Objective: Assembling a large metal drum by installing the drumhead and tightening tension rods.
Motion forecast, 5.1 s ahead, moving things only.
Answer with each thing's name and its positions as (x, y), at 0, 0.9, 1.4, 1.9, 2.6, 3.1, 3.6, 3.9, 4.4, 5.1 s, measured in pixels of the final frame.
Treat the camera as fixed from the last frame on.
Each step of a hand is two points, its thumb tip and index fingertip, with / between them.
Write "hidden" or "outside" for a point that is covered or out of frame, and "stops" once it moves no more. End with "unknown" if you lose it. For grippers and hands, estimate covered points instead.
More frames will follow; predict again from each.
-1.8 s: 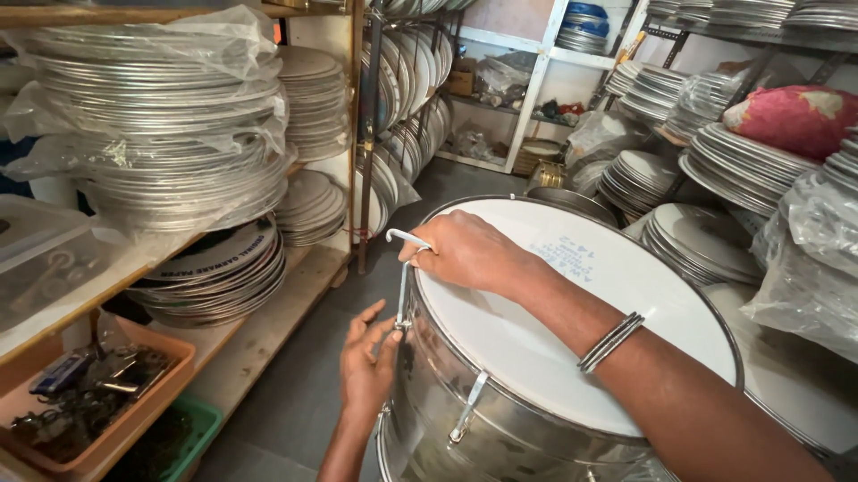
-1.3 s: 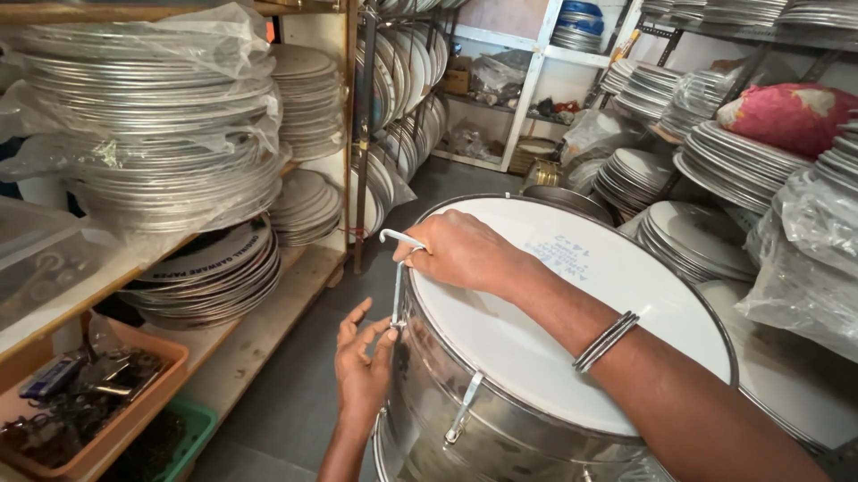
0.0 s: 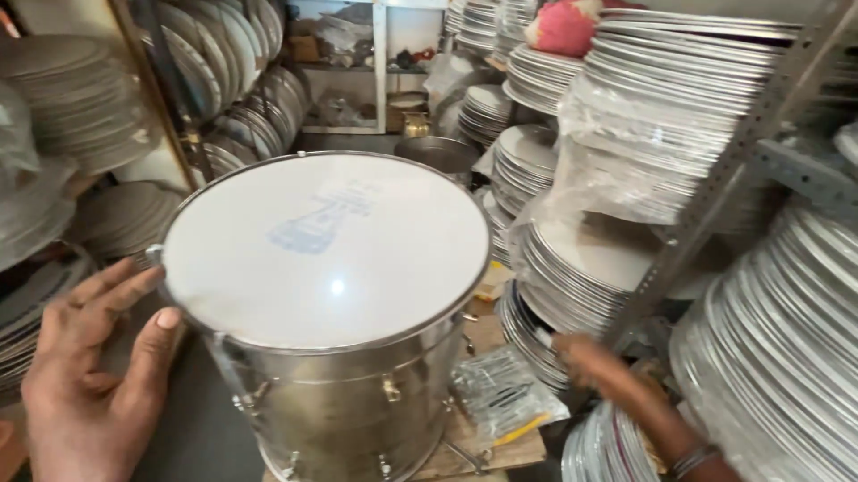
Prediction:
large steel drum with white drumhead: (328, 295) (381, 306) (383, 300) (386, 295) (376, 294) (375, 292) (350, 305) (347, 311) (359, 308) (354, 308)
hooked metal tension rod: (546, 339) (515, 345) (504, 356) (509, 348) (511, 331) (481, 342) hidden hidden hidden (489, 292)
left hand: (178, 318)/(156, 276) (510, 289)/(502, 248) (499, 293)/(501, 248) (501, 291)/(502, 245) (474, 290)/(492, 243) (486, 303)/(490, 241) (497, 327)/(499, 287) (499, 330)/(498, 294) (524, 297)/(510, 268) (483, 303)/(482, 250)
right hand: (551, 338)/(550, 349) (520, 342)/(508, 350) (505, 345)/(495, 350) (508, 339)/(501, 345) (508, 328)/(496, 337) (479, 326)/(475, 336) (465, 311)/(470, 287) (473, 305)/(473, 291) (485, 310)/(488, 305) (492, 299)/(484, 288)

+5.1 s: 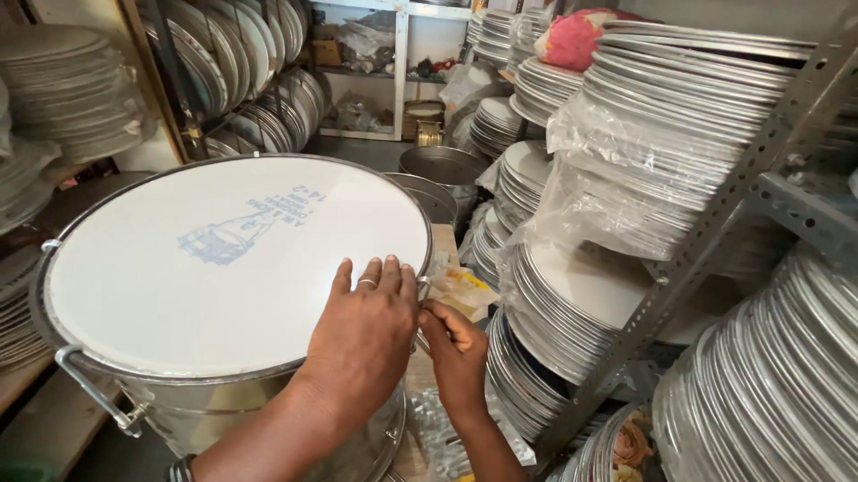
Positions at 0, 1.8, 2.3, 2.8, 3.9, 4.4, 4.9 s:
large steel drum with white drumhead: (239, 308) (221, 293) (219, 300) (229, 297) stops
left hand: (395, 319)/(403, 260) (390, 322)/(418, 257) (391, 335)/(416, 258) (398, 336)/(414, 259) stops
right hand: (423, 316)/(418, 303) (423, 366)/(424, 359) unknown

